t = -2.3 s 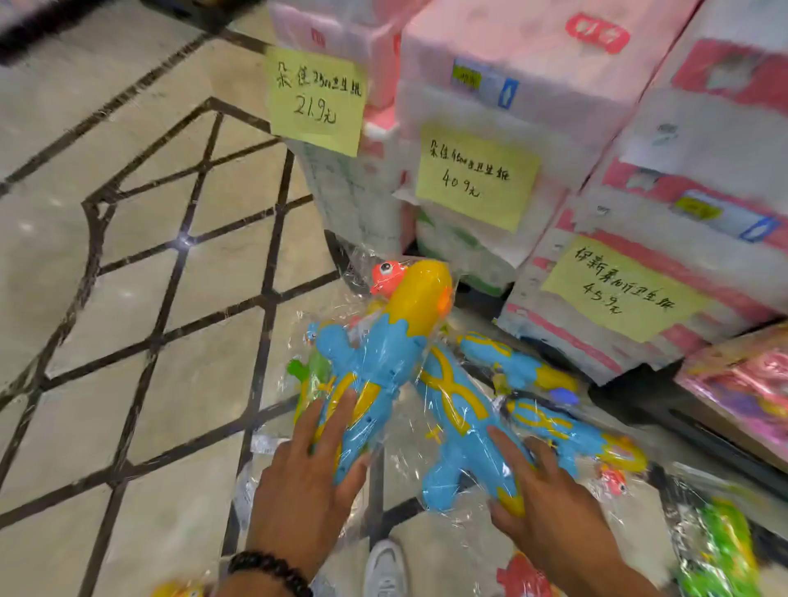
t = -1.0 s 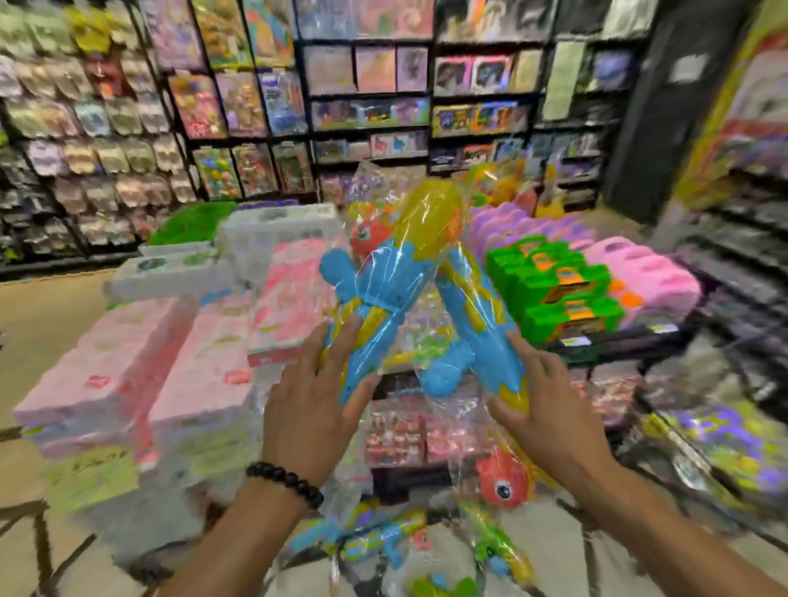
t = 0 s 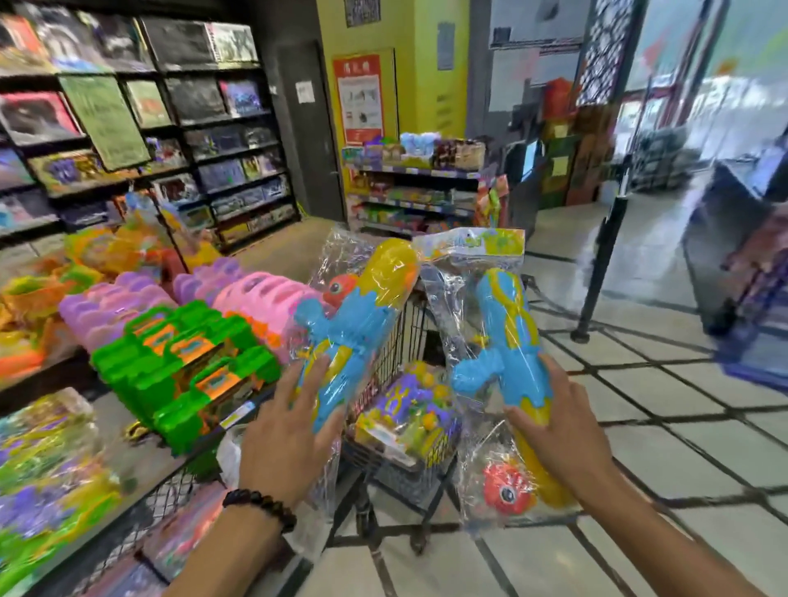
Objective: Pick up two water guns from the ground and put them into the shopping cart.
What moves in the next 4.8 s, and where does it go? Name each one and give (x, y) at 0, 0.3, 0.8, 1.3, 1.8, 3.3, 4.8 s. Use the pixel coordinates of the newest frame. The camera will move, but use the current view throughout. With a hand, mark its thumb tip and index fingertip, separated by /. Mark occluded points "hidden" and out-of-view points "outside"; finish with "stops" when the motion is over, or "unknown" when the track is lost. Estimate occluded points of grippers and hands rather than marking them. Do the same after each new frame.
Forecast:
blue and yellow water gun with red fish: (359, 326) (360, 283) (370, 278) (396, 287) (411, 324) (408, 300) hidden
blue and yellow water gun with red fish: (520, 372) (457, 310) (427, 299) (433, 307) (443, 351) (423, 311) hidden
left hand: (343, 414)/(324, 360) (361, 352)/(347, 314) (372, 335)/(360, 305) (394, 333)/(385, 307) (406, 357)/(402, 337) (414, 273)/(413, 263) unknown
right hand: (505, 411)/(543, 355) (464, 352)/(494, 311) (432, 334)/(458, 309) (430, 334)/(451, 321) (434, 366)/(457, 360) (426, 280)/(433, 266) outside

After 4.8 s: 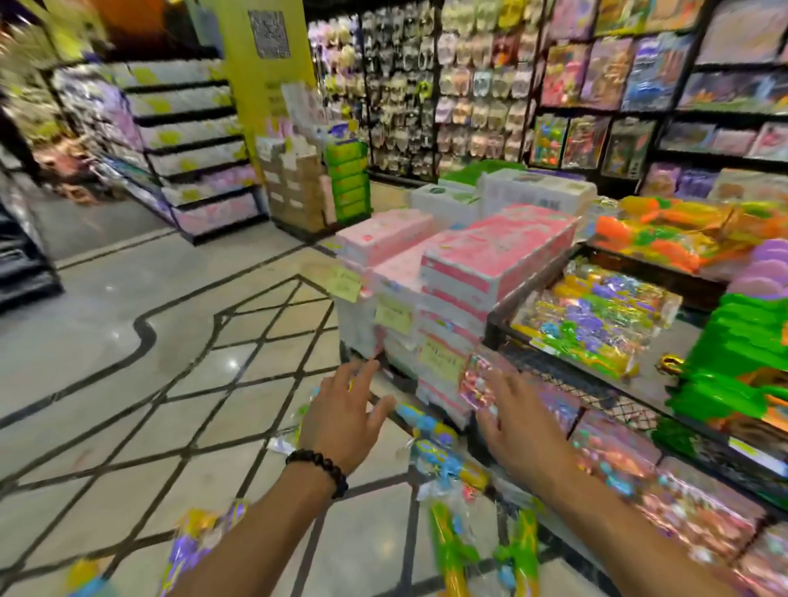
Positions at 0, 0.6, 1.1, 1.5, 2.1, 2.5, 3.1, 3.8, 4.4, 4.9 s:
green and yellow water gun: (449, 550) (449, 550) (449, 550) (449, 550) (451, 542) (450, 539) (430, 460) (450, 238) (666, 226) outside
green and yellow water gun: (524, 556) (524, 556) (524, 556) (524, 556) (518, 543) (520, 546) (480, 451) (532, 234) outside outside
left hand: (388, 396)/(374, 364) (462, 381)/(450, 357) (475, 425)/(466, 402) (471, 486)/(465, 469) (461, 564)/(449, 533) (466, 554)/(449, 527) (444, 479)/(426, 443) (468, 266)/(447, 216) (665, 264)/(668, 202) outside
right hand: (482, 414)/(485, 377) (536, 390)/(534, 359) (536, 424)/(537, 403) (511, 483)/(512, 465) (508, 557)/(516, 532) (512, 559)/(517, 529) (480, 477)/(482, 436) (524, 266)/(541, 214) (767, 305)/outside outside

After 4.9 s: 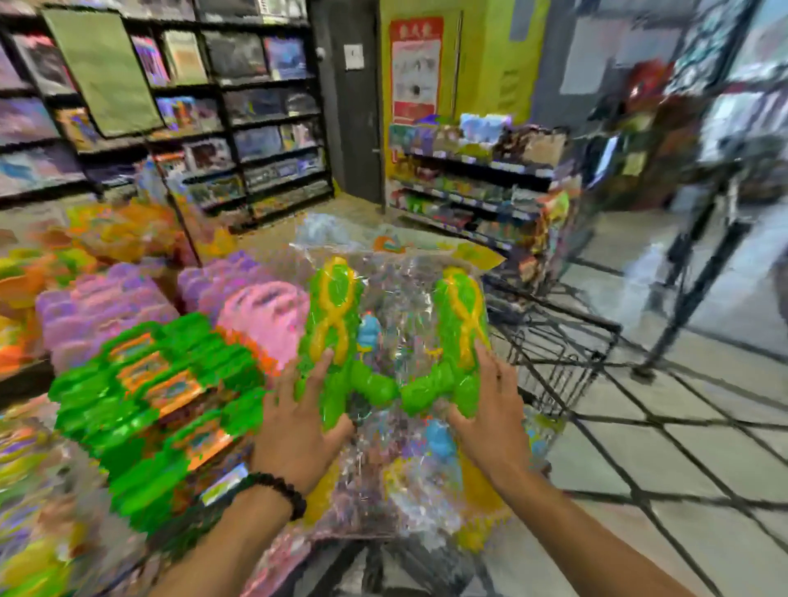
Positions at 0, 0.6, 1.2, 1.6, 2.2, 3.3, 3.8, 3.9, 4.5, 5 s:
green and yellow water gun: (330, 372) (425, 355) (438, 395) (436, 400) (430, 356) hidden hidden hidden hidden hidden
green and yellow water gun: (465, 382) (526, 384) (488, 415) (475, 410) (460, 374) hidden hidden hidden hidden hidden
left hand: (348, 425)/(321, 350) (435, 385)/(428, 337) (441, 415)/(443, 383) (434, 414)/(435, 393) (436, 378)/(441, 353) outside unknown
right hand: (437, 403)/(477, 341) (509, 399)/(541, 361) (472, 421)/(501, 401) (460, 416)/(482, 401) (456, 377)/(465, 357) (92, 589)/(35, 535) unknown

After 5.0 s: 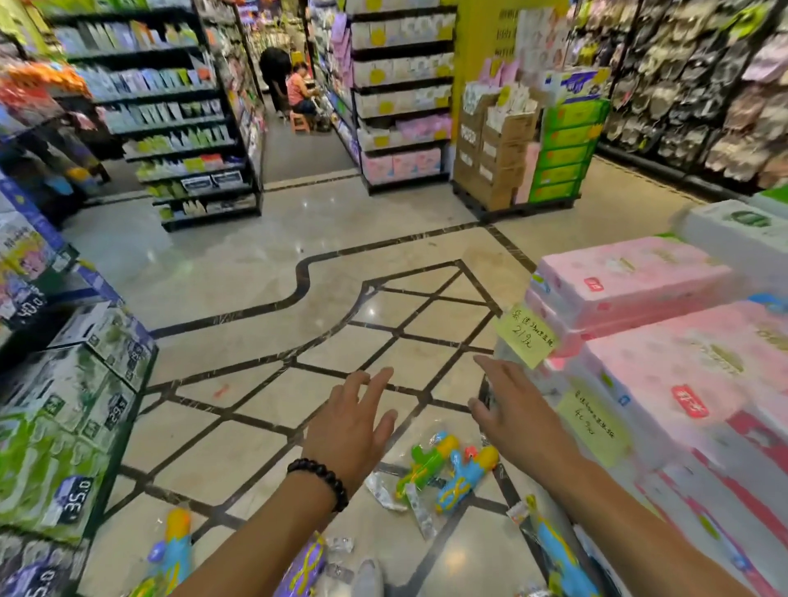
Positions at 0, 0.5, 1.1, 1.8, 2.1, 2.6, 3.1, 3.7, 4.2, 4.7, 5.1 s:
green and yellow water gun: (427, 466) (427, 466) (427, 466) (435, 458) (431, 451) (431, 381) (471, 241) outside hidden hidden hidden
blue and yellow water gun with red fish: (467, 479) (467, 479) (467, 479) (468, 472) (470, 468) (485, 399) (543, 268) outside hidden hidden hidden
left hand: (393, 414)/(387, 374) (395, 341)/(400, 321) (417, 432)/(419, 419) (431, 478)/(434, 450) (428, 465)/(431, 437) (428, 399)/(433, 367) (471, 261)/(476, 217) outside unknown
right hand: (475, 402)/(480, 358) (454, 350)/(467, 329) (449, 445)/(460, 437) (448, 476)/(470, 463) (451, 477)/(473, 457) (463, 410)/(490, 385) (510, 289)/(556, 249) unknown

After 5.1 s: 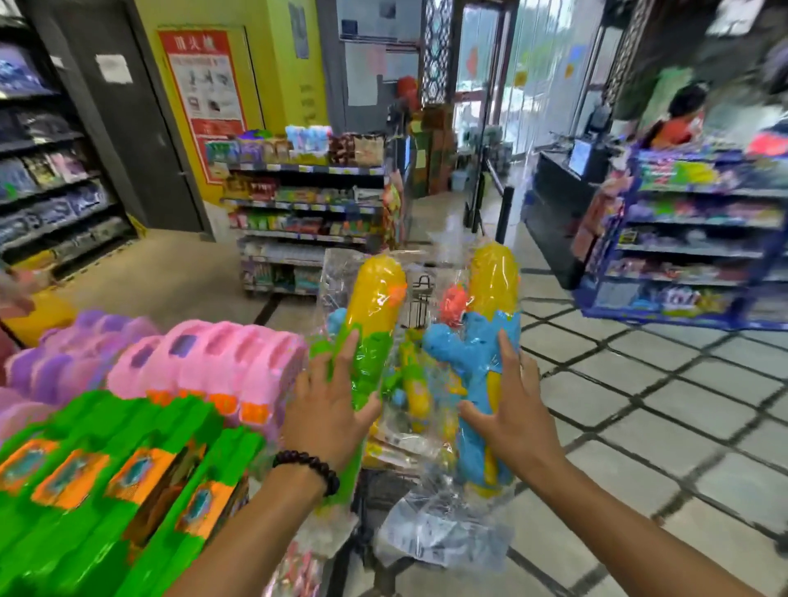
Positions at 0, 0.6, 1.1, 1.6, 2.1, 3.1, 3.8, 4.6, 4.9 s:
green and yellow water gun: (363, 367) (394, 304) (396, 314) (404, 337) (430, 352) (431, 363) (431, 363) hidden hidden
blue and yellow water gun with red fish: (489, 359) (474, 303) (452, 316) (450, 337) (454, 359) (453, 371) (453, 371) hidden hidden
left hand: (377, 399)/(348, 331) (404, 317)/(384, 277) (405, 324)/(389, 294) (413, 341)/(398, 319) (437, 354)/(428, 338) (425, 324)/(417, 305) (426, 368)/(417, 335) (62, 462)/(11, 435) outside
right hand: (458, 400)/(505, 329) (456, 326)/(481, 283) (440, 331)/(457, 298) (437, 351)/(451, 321) (448, 368)/(454, 354) (444, 329)/(447, 308) (462, 364)/(462, 325) (148, 411)/(119, 380) outside

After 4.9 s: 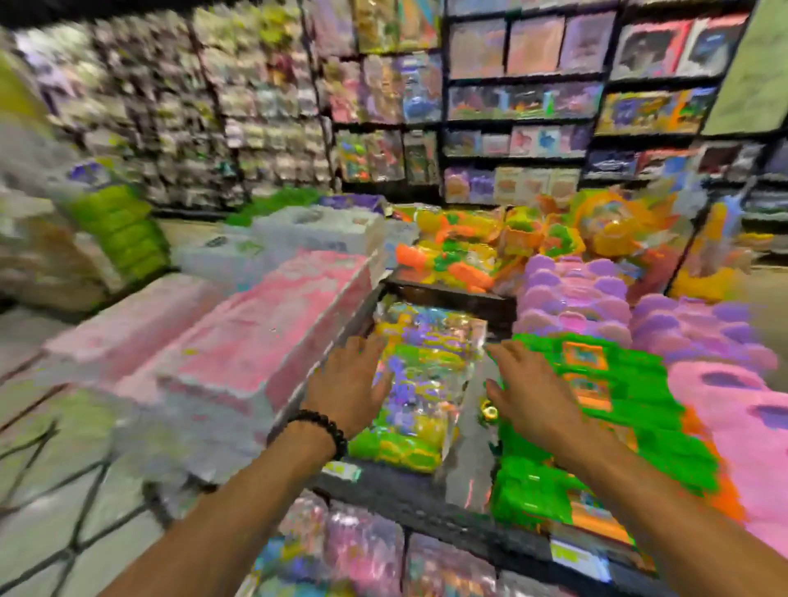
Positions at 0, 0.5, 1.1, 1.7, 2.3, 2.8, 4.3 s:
left hand: (398, 374)/(394, 342) outside unknown
right hand: (491, 386)/(492, 348) outside/(92, 563) outside outside (36, 514)/(55, 502) (135, 563)/(155, 548) outside/(280, 583)

